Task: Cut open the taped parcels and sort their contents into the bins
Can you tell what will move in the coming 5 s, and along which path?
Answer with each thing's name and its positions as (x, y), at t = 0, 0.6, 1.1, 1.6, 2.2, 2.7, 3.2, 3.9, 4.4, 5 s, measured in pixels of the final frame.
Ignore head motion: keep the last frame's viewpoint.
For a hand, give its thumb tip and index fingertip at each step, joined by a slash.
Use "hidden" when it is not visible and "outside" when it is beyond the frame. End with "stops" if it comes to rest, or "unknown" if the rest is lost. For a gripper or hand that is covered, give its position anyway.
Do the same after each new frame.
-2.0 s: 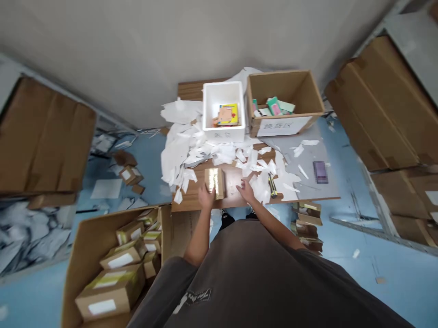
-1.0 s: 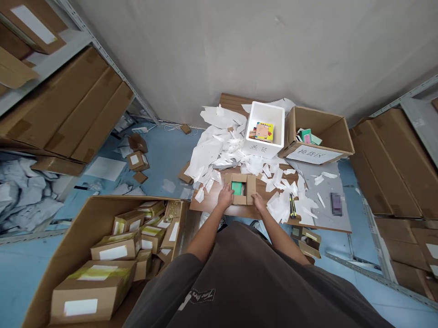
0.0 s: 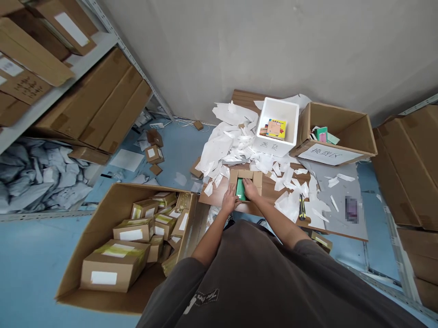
small brown cardboard parcel: (245, 186) (237, 185) (236, 185) (231, 184) (237, 184) stops
green and pink product box: (240, 190) (228, 186) (229, 180) (239, 183) (275, 189) (282, 200) (279, 199) (278, 198) (273, 199) (276, 195)
pale green tumbler: hidden hidden hidden hidden hidden hidden hidden (273, 196) (271, 197) (287, 190)
left hand: (239, 202)/(237, 202) (231, 202)/(230, 202) (228, 202)/(231, 202) (230, 201)/(227, 199) (254, 199)/(254, 187) (270, 204)/(279, 195) (273, 198)/(275, 190) (274, 205)/(275, 190) stops
right hand: (244, 189)/(240, 181) (233, 181)/(233, 174) (225, 183)/(238, 173) (239, 183)/(251, 168) (265, 195)/(272, 189) (276, 206)/(274, 189) (269, 204)/(271, 191) (280, 197)/(281, 192) (276, 202)/(268, 193) (291, 194)/(286, 181)

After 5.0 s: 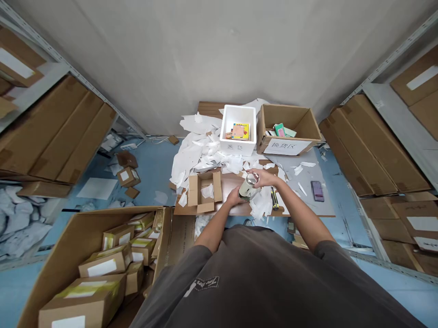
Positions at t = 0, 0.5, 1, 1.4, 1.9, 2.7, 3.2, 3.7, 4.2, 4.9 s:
green and pink product box: (245, 191) (246, 200) stops
pale green tumbler: (249, 184) (253, 162) (254, 154) (255, 153) (257, 151) (253, 151) (254, 157) (254, 156) (255, 157) (253, 163)
left hand: (247, 202)/(244, 187) (254, 182)/(242, 154) (257, 177)/(243, 143) (259, 178)/(245, 141) (259, 178)/(246, 139) (260, 178)/(243, 138) (259, 180)/(244, 142) (260, 179)/(243, 145) (259, 181)/(244, 147) (253, 183)/(248, 155)
right hand: (253, 187)/(247, 176) (257, 154)/(259, 144) (251, 166)/(262, 137) (253, 169)/(259, 138) (254, 166)/(263, 135) (251, 168)/(261, 136) (251, 171)/(257, 142) (252, 169)/(262, 139) (251, 171)/(259, 144) (251, 175)/(255, 154)

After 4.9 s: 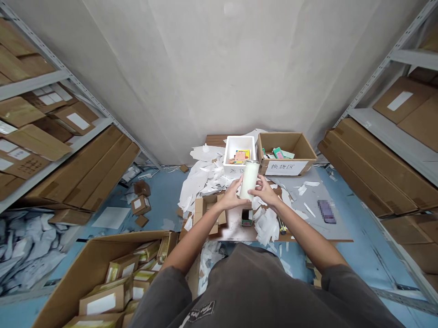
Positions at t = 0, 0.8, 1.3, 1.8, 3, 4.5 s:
green and pink product box: (247, 217) (249, 214) (250, 218) (250, 218) (246, 216) (242, 200)
pale green tumbler: (249, 181) (247, 199) (248, 206) hidden hidden hidden
left hand: (250, 199)/(245, 175) (249, 200)/(246, 188) (250, 211)/(248, 199) (252, 222)/(250, 209) (244, 220)/(246, 210) (243, 212)/(235, 196)
right hand: (248, 192)/(252, 174) (250, 220)/(253, 201) (248, 223)/(251, 211) (249, 224)/(252, 213) (250, 216)/(250, 213) (239, 206)/(244, 191)

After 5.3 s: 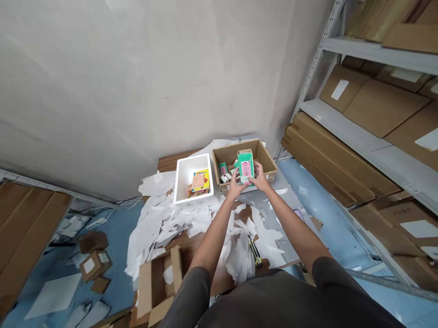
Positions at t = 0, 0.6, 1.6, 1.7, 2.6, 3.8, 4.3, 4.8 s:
small brown cardboard parcel: (161, 284) (161, 284) (163, 287) (169, 282) (244, 251) hidden hidden hidden
green and pink product box: (246, 167) (258, 167) (259, 163) stops
left hand: (250, 184)/(238, 167) (242, 175)/(234, 164) (165, 296)/(159, 279) (170, 306)/(166, 289) (237, 289)/(237, 287) (345, 323)/(347, 305) outside/(206, 322) outside
right hand: (247, 178)/(251, 160) (256, 170)/(260, 157) (161, 287)/(162, 267) (162, 297)/(165, 277) (251, 292)/(249, 290) outside (245, 324)/(240, 300) outside

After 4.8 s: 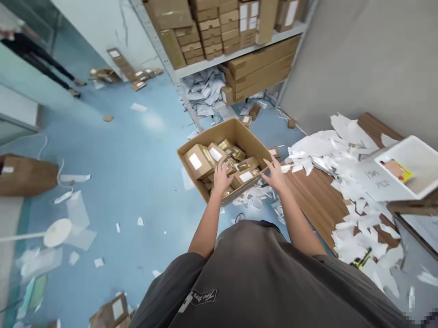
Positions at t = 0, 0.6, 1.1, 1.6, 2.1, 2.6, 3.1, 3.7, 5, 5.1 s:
small parcel with shiny yellow tape: hidden (248, 155) (249, 162) (247, 163) (244, 153) (268, 152) (332, 197) (345, 194) (344, 199) (346, 198)
left hand: (232, 174)/(229, 161) (249, 171)/(243, 159) (253, 167)/(247, 158) (247, 168)/(243, 158) (243, 160)/(240, 145) (263, 163)/(271, 145) (321, 198)/(342, 188) (339, 194)/(341, 184) (332, 202)/(341, 195) (330, 200)/(340, 195)
right hand: (262, 173)/(263, 159) (258, 160)/(253, 150) (255, 167)/(249, 157) (251, 166)/(244, 157) (250, 158)/(242, 145) (274, 165)/(274, 146) (327, 208)/(341, 192) (337, 198)/(361, 202) (343, 213)/(353, 205) (341, 212)/(346, 203)

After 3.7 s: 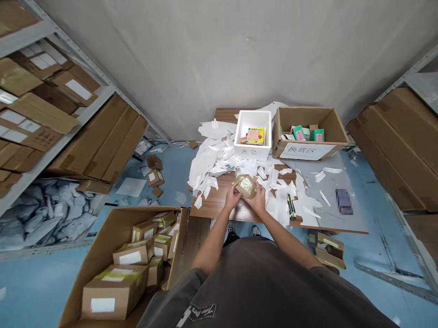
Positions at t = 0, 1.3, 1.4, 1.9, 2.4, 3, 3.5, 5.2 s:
left hand: (242, 192)/(238, 182) (244, 203)/(245, 190) (243, 201)/(244, 190) (242, 194)/(241, 181) (242, 188)/(240, 179) (241, 199)/(240, 186) (238, 200)/(236, 180) (245, 202)/(241, 183)
right hand: (245, 196)/(258, 182) (258, 201)/(258, 187) (255, 203)/(253, 191) (253, 194)/(255, 181) (256, 187)/(256, 180) (255, 199)/(253, 186) (253, 192)/(254, 182) (241, 195)/(244, 183)

